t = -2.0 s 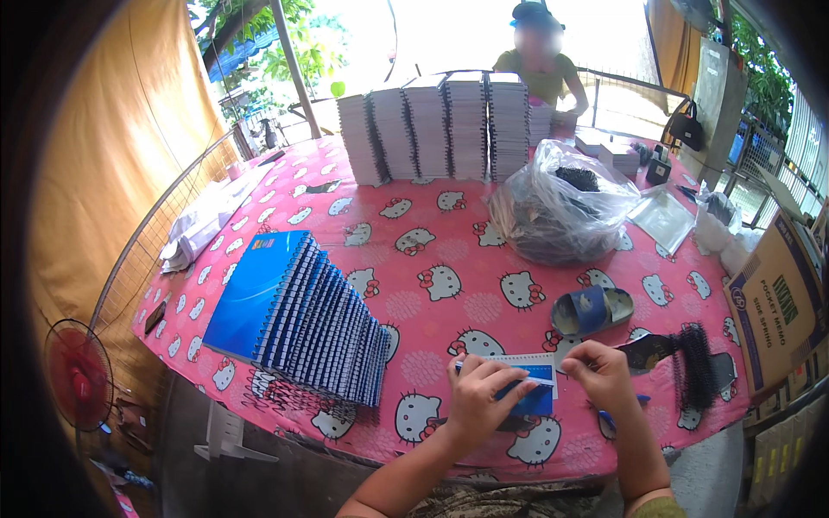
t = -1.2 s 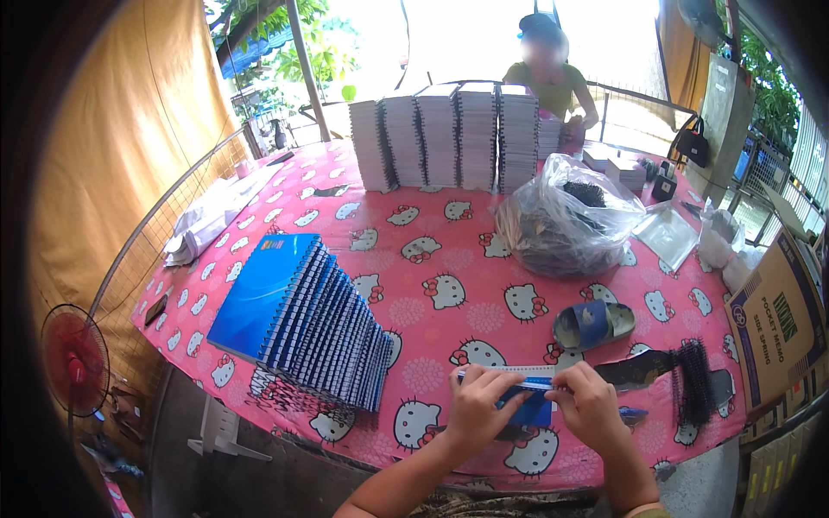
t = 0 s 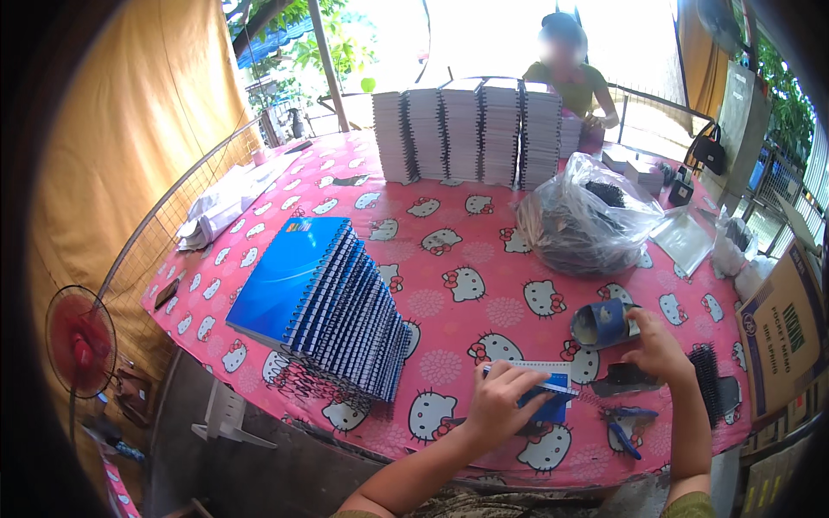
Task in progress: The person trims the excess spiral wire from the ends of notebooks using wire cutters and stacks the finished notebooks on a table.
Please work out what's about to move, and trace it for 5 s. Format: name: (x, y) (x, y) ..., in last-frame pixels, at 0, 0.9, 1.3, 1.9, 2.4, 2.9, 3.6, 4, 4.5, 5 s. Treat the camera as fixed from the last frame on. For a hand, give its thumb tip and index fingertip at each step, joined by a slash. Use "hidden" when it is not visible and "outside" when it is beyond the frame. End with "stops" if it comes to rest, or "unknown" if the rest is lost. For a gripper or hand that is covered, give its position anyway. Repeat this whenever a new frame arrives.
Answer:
blue spiral notebook: (538, 388) (526, 389) (522, 395) (525, 393) (521, 383) (502, 380) (506, 384) (287, 276) (281, 270) (281, 270)
blue spiral notebook: (549, 411) (549, 411) (549, 411) (549, 411) (549, 411) (549, 411) (549, 411) (549, 411) (527, 399) (526, 402)
blue slide sandal: (606, 324) (582, 371) (582, 359) (542, 342) (606, 340) stops
blue-handled wire cutters: (622, 425) (622, 425) (622, 425) (622, 425) (622, 425) (573, 424) (550, 442) (608, 421) (614, 429) (614, 429)
black spiral coil: (565, 391) (598, 405) (563, 398) (545, 386) (530, 368) (519, 375) (524, 371) (260, 239) (259, 250) (259, 250)
left hand: (545, 397)/(542, 379) (538, 400)/(532, 370) (507, 387)/(496, 355) (491, 382)/(488, 358) (500, 387)/(486, 372) (496, 400)/(491, 388) (485, 417)/(479, 413) (212, 275)/(211, 306) (221, 279)/(208, 290) (492, 401)/(456, 346)
right hand: (628, 347)/(631, 319) (590, 380)/(592, 358) (579, 382)/(573, 359) (557, 365)/(546, 337) (630, 385)/(646, 349) (567, 444)/(580, 411) (550, 456)/(541, 430) (604, 439)/(622, 408) (539, 391)/(538, 348) (539, 392)/(536, 358)

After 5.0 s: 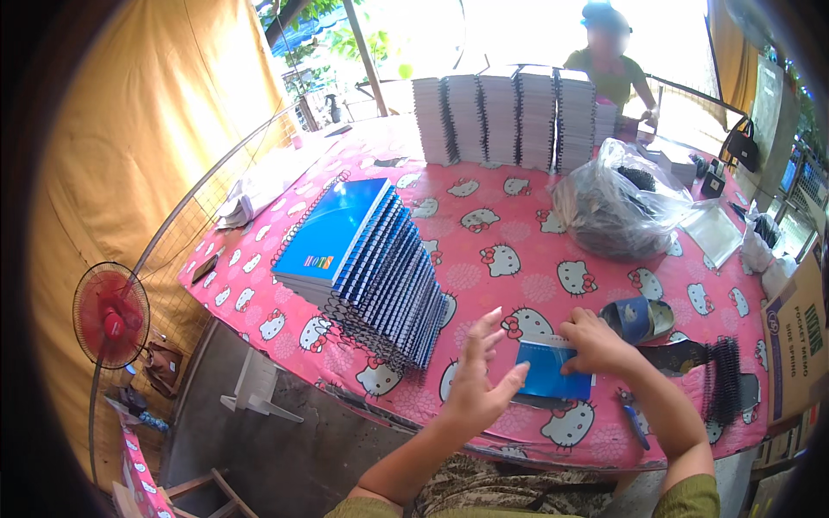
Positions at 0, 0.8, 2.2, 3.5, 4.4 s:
blue spiral notebook: (554, 369) (551, 368) (571, 368) stops
black spiral coil: hidden hidden (725, 351) (598, 383) (584, 378)
left hand: (522, 369)/(491, 312) (539, 377)/(530, 350) (563, 379)/(568, 370) (568, 384)/(567, 369) (561, 381)/(559, 369)
right hand: (567, 370)/(566, 336) (559, 384)/(576, 368) (723, 365)/(724, 350) (591, 384)/(593, 372) (585, 380)/(591, 374)

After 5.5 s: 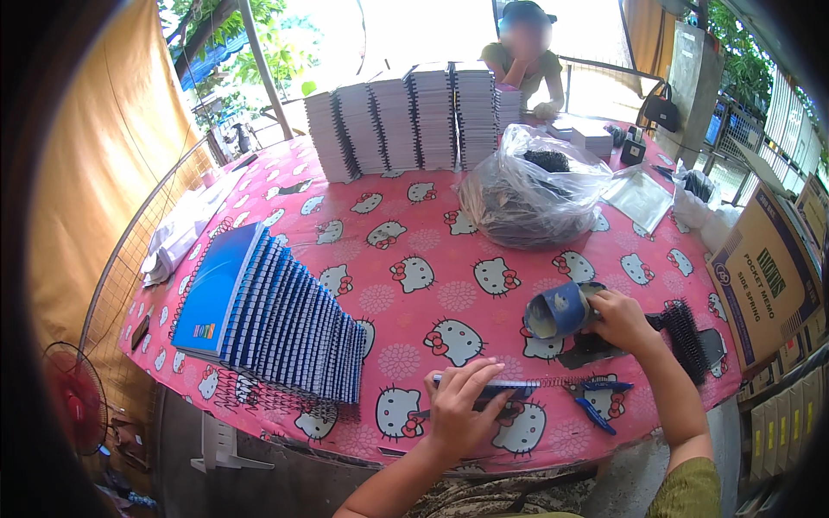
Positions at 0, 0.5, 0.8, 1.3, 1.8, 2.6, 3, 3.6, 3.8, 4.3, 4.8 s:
blue spiral notebook: (492, 391) (489, 397) (484, 392) (488, 389) (491, 375) (496, 377) (494, 377) (501, 381) (498, 378) (445, 349) (477, 368)
blue slide sandal: (565, 310) (587, 341) (533, 360) (533, 339) (559, 326) (515, 337) (527, 326) (531, 309) (511, 295) (568, 302) (568, 302)
blue-handled wire cutters: (595, 399) (595, 399) (595, 399) (595, 399) (595, 399) (595, 399) (595, 399) (595, 399) (595, 399) (574, 399) (513, 426)
black spiral coil: (549, 383) (540, 390) (524, 382) (500, 369) (542, 369) (519, 376) (508, 372) (506, 376) (502, 367) (468, 349) (490, 371)
left hand: (506, 389)/(497, 372) (504, 397)/(488, 378) (503, 397)/(490, 372) (473, 383)/(455, 368) (473, 379)/(461, 367) (478, 382)/(465, 367) (461, 379)/(446, 357) (448, 378)/(442, 356) (446, 380)/(440, 362) (464, 400)/(448, 395) (483, 401)/(466, 394)
right hand: (588, 333)/(590, 301) (573, 351)/(561, 331) (548, 376)/(548, 346) (537, 359)/(536, 335) (556, 355)/(538, 325) (537, 359)/(518, 325) (529, 349)/(508, 329) (519, 353)/(497, 328) (539, 322)/(525, 296) (582, 422)/(594, 378) (522, 446)/(525, 410)

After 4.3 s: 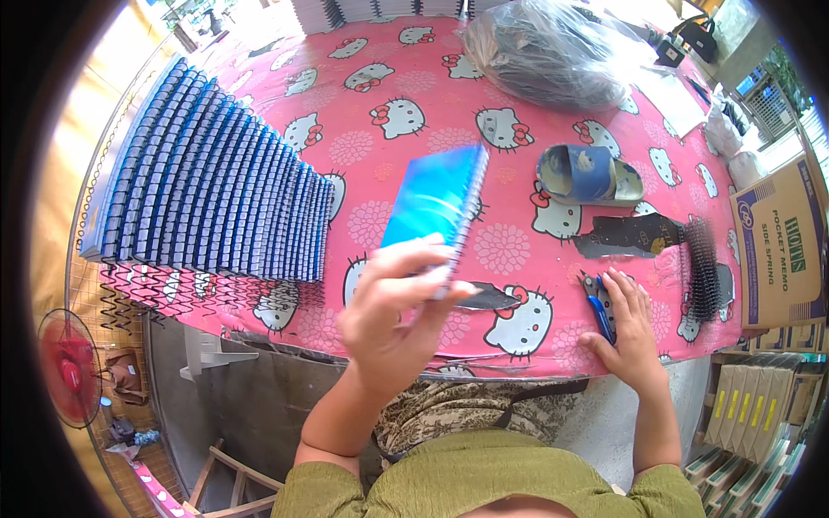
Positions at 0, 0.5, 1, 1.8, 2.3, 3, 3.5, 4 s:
blue spiral notebook: (435, 210) (473, 241) (477, 242) (495, 242) (455, 310) (126, 154) (116, 156) (116, 156)
blue-handled wire cutters: (597, 302) (527, 330) (516, 319) (516, 342) (606, 267) stops
clear plastic bag of black coils: (549, 54) (549, 54) (549, 54) (549, 54) (549, 54) (549, 54) (549, 54) (562, 37)
black spiral coil: (469, 210) (494, 244) (498, 244) (511, 243) hidden hidden hidden hidden
left hand: (458, 283)/(437, 275) (480, 284)/(460, 273) (485, 281)/(473, 269) (493, 275)/(479, 269) (460, 303)/(439, 277) (81, 235)/(95, 215) outside outside
right hand: (590, 328)/(612, 277) (525, 352)/(536, 305) (509, 345)/(512, 307) (530, 320)/(497, 327) (484, 304)/(450, 244) (182, 55)/(221, 8) (623, 21)/(652, 54) outside

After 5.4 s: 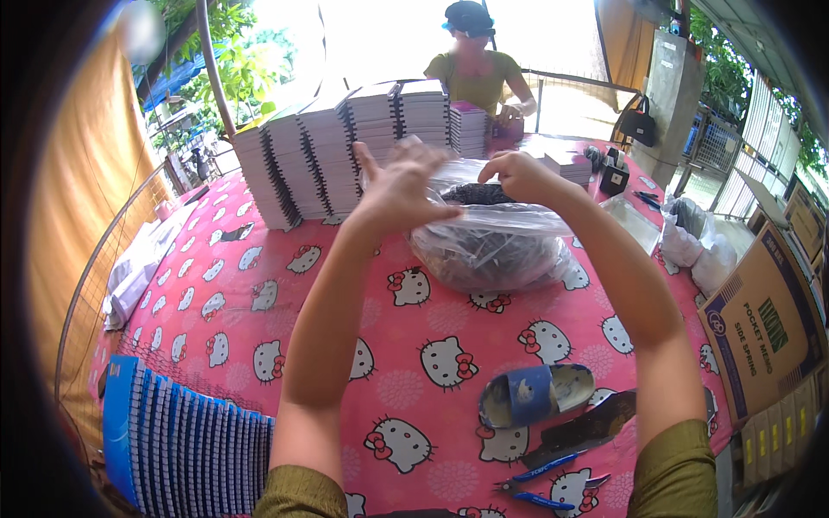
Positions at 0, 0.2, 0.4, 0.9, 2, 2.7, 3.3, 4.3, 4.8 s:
blue-handled wire cutters: (536, 484) (536, 484) (536, 484) (527, 483) (547, 288) (169, 510) (187, 492) (202, 513) (211, 508)
clear plastic bag of black coils: (492, 233) (473, 219) (480, 212) stops
bunch of black wire offcuts: hidden hidden hidden hidden hidden (153, 502) (158, 501) (167, 513) (174, 509)
left hand: (433, 199)/(430, 156) (442, 245)/(449, 205) (492, 250)/(475, 200) unknown
right hand: (504, 177)/(480, 171) (509, 152)/(491, 111) (538, 368)/(520, 322) (533, 497)/(534, 459) (507, 297)/(528, 246) (197, 506)/(178, 455) (207, 499)/(233, 452) (213, 515)/(246, 475) (224, 512)/(249, 468)

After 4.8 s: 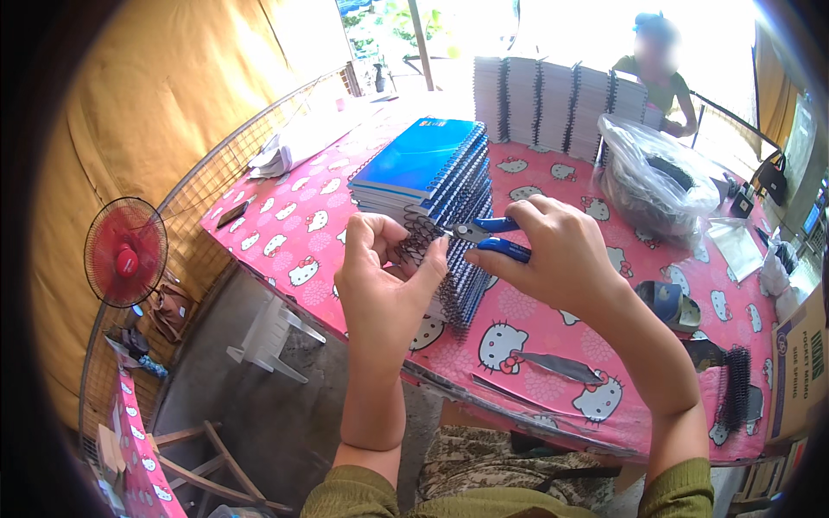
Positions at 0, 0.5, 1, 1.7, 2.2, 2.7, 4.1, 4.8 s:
blue-handled wire cutters: (487, 236) (487, 246) (484, 252) (477, 260) (479, 267) (479, 273) (485, 288) (498, 294)
bunch of black wire offcuts: (414, 241) (409, 249) (410, 256) (406, 268) (407, 275) (410, 282) (420, 296) (417, 307)
left hand: (440, 241)/(397, 238) (432, 243)/(399, 227) (432, 248)/(400, 231) (432, 257)/(399, 239) (434, 267)/(404, 251) (434, 273)/(404, 257) (448, 286)/(411, 266) (443, 297)/(407, 276)
right hand: (473, 258)/(520, 229) (471, 262)/(517, 238) (470, 269)/(514, 245) (467, 280)/(511, 262) (472, 292)/(513, 271) (475, 293)/(513, 278) (482, 307)/(513, 286) (492, 312)/(521, 283)

